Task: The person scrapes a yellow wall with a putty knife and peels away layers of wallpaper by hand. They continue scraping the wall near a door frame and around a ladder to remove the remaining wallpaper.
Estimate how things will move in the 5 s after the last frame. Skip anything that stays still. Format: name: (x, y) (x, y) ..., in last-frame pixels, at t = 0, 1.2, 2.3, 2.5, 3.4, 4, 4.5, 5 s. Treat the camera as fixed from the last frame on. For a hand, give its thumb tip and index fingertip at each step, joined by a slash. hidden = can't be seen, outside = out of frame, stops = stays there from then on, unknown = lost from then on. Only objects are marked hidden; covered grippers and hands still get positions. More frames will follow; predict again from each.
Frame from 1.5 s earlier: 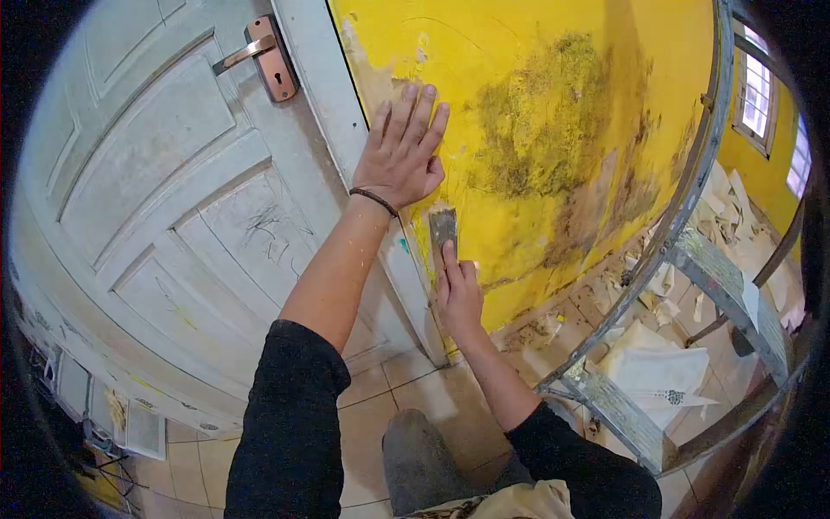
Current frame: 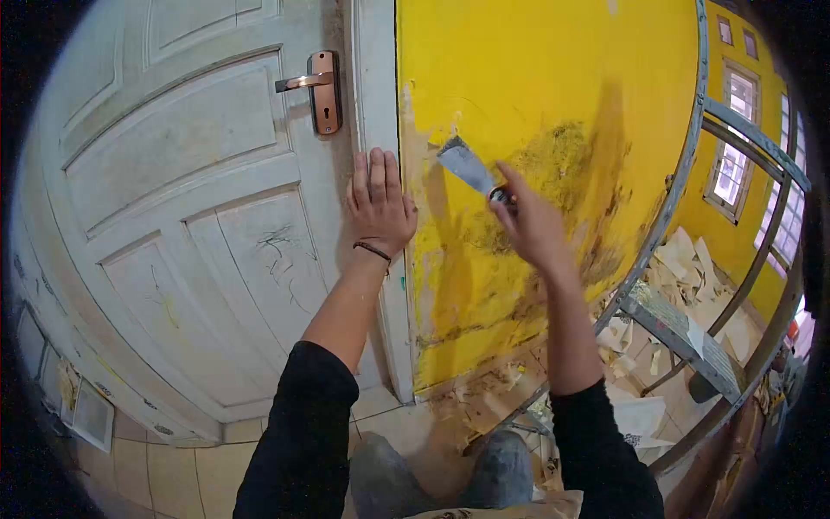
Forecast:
metal putty knife: (477, 175) (445, 116) (459, 158) (472, 132) (446, 104) (498, 180) (437, 132) (440, 195)
left hand: (404, 198)/(388, 154) (406, 201)/(388, 154) (410, 208)/(390, 158) (414, 206)/(389, 155) (413, 202)/(389, 157) (405, 163)/(400, 142) (413, 263)/(402, 265) (394, 173)/(395, 157)
right hand: (498, 201)/(497, 172) (449, 99)/(447, 103) (471, 147)/(471, 151) (485, 122)/(484, 128) (460, 92)/(463, 96) (512, 166)/(514, 170) (447, 114)/(449, 122) (451, 183)/(451, 185)

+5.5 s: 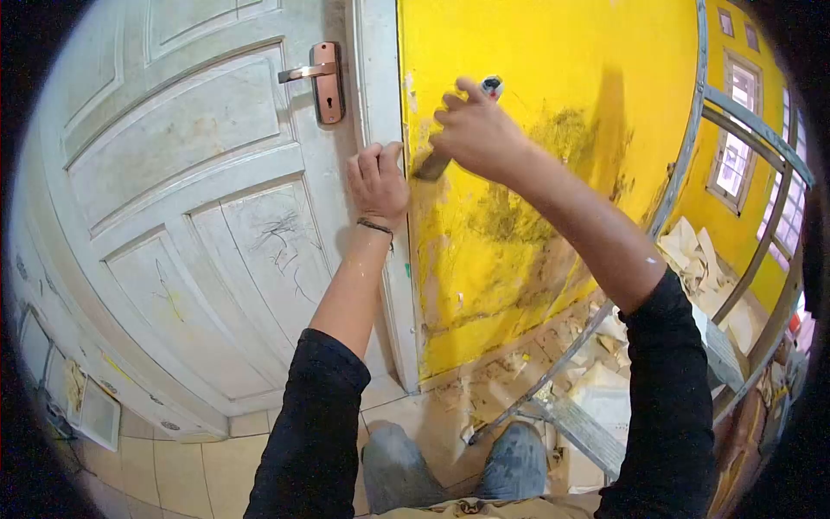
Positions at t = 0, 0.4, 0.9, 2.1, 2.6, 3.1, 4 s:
metal putty knife: (440, 156) (440, 160) (436, 196) (469, 275) (472, 303) (470, 325) (452, 281)
left hand: (391, 159)/(396, 145) (386, 161)/(388, 144) (390, 157)/(390, 145) (403, 202)/(398, 205) (415, 227)/(408, 230) (424, 320)/(417, 320) (409, 191)/(401, 131)
right hand: (453, 144)/(457, 147) (450, 154)/(455, 154) (446, 186)/(451, 185) (480, 276)/(488, 275) (482, 306)/(488, 301) (483, 334)/(487, 333) (463, 298)/(469, 289)

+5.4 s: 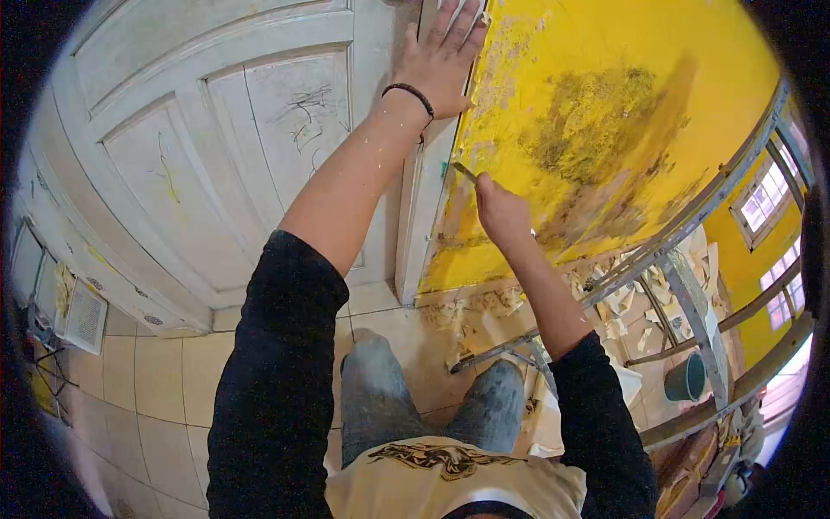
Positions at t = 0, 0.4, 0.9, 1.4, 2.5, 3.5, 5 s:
metal putty knife: (471, 176) (470, 176) (464, 189) (465, 181) (479, 208) (458, 229) (460, 230)
right hand: (479, 190)/(488, 190) (477, 189)/(486, 189) (475, 203)/(480, 201) (475, 201)/(478, 196) (487, 228)/(492, 224) (466, 247)/(467, 237) (439, 229)/(454, 233)

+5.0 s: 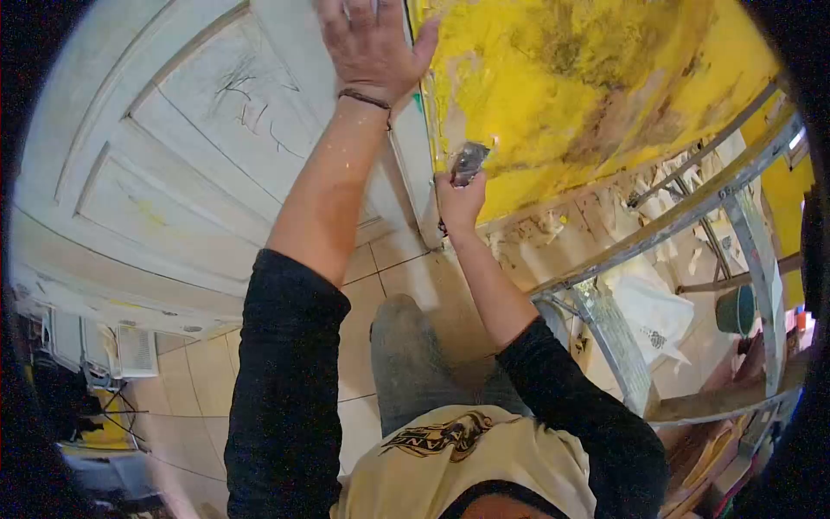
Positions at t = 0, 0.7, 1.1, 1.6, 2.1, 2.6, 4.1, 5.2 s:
metal putty knife: (467, 166) (460, 190) (456, 191) (467, 197) (486, 197) (481, 196) (472, 213) (469, 173)
right hand: (440, 170)/(461, 171) (459, 198)/(465, 197) (453, 203)/(461, 204) (465, 212)/(473, 211) (480, 211)/(488, 209) (480, 216)/(487, 210) (463, 211)/(466, 212) (481, 197)/(481, 184)

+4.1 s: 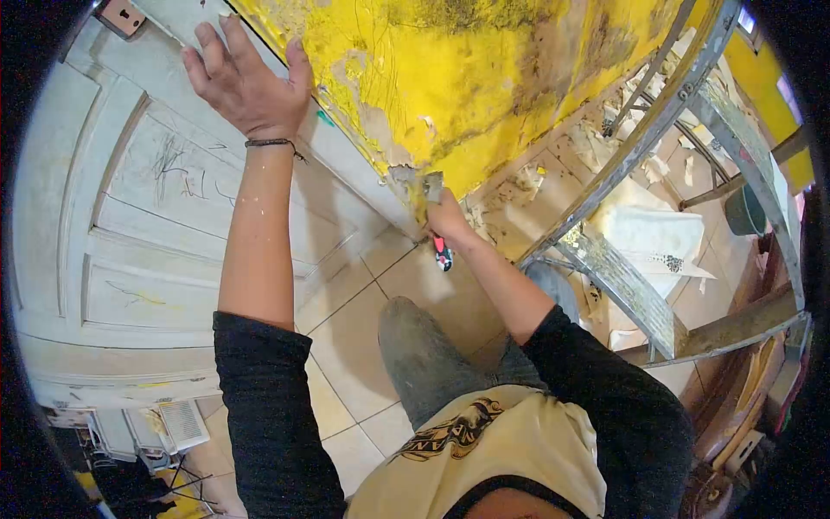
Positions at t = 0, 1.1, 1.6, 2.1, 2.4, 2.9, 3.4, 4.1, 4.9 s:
metal putty knife: (434, 199) (411, 162) (427, 169) (419, 163) (422, 163) (396, 168) (398, 170) (396, 171) (407, 177)
right hand: (424, 200)/(428, 200) (431, 182)/(428, 169) (447, 189)/(446, 179) (443, 184)/(443, 175) (439, 183)/(440, 173) (419, 190)/(417, 178) (417, 190)/(417, 177) (411, 194)/(412, 178) (428, 207)/(428, 193)

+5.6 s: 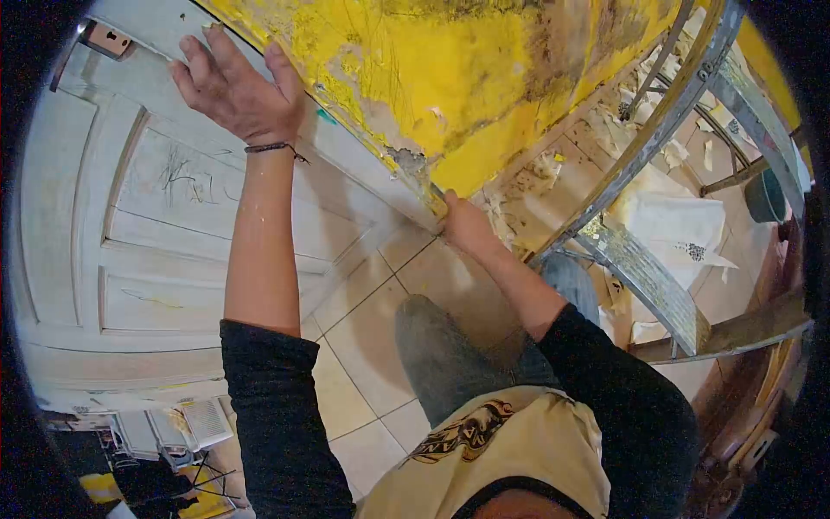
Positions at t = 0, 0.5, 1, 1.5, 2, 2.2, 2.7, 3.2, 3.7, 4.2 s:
metal putty knife: (440, 196) (428, 190) (435, 183) (468, 226) (453, 217) (426, 199) (420, 196) (422, 203) (425, 198) (432, 211)
left hand: (280, 40)/(219, 25) (278, 61)/(227, 34) (446, 278)/(439, 281) (407, 165)/(416, 183) (454, 251)/(447, 245) (444, 252)/(436, 250) (418, 254)/(418, 252) (323, 160)/(313, 156) (270, 113)/(261, 120) (275, 115)/(264, 120)
right hand: (450, 214)/(453, 208) (435, 209)/(438, 199) (441, 202)/(443, 192) (475, 244)/(479, 234) (458, 234)/(451, 215) (433, 220)/(430, 196) (429, 226)/(426, 202) (428, 227)/(425, 203) (434, 228)/(430, 203) (435, 225)/(436, 218)

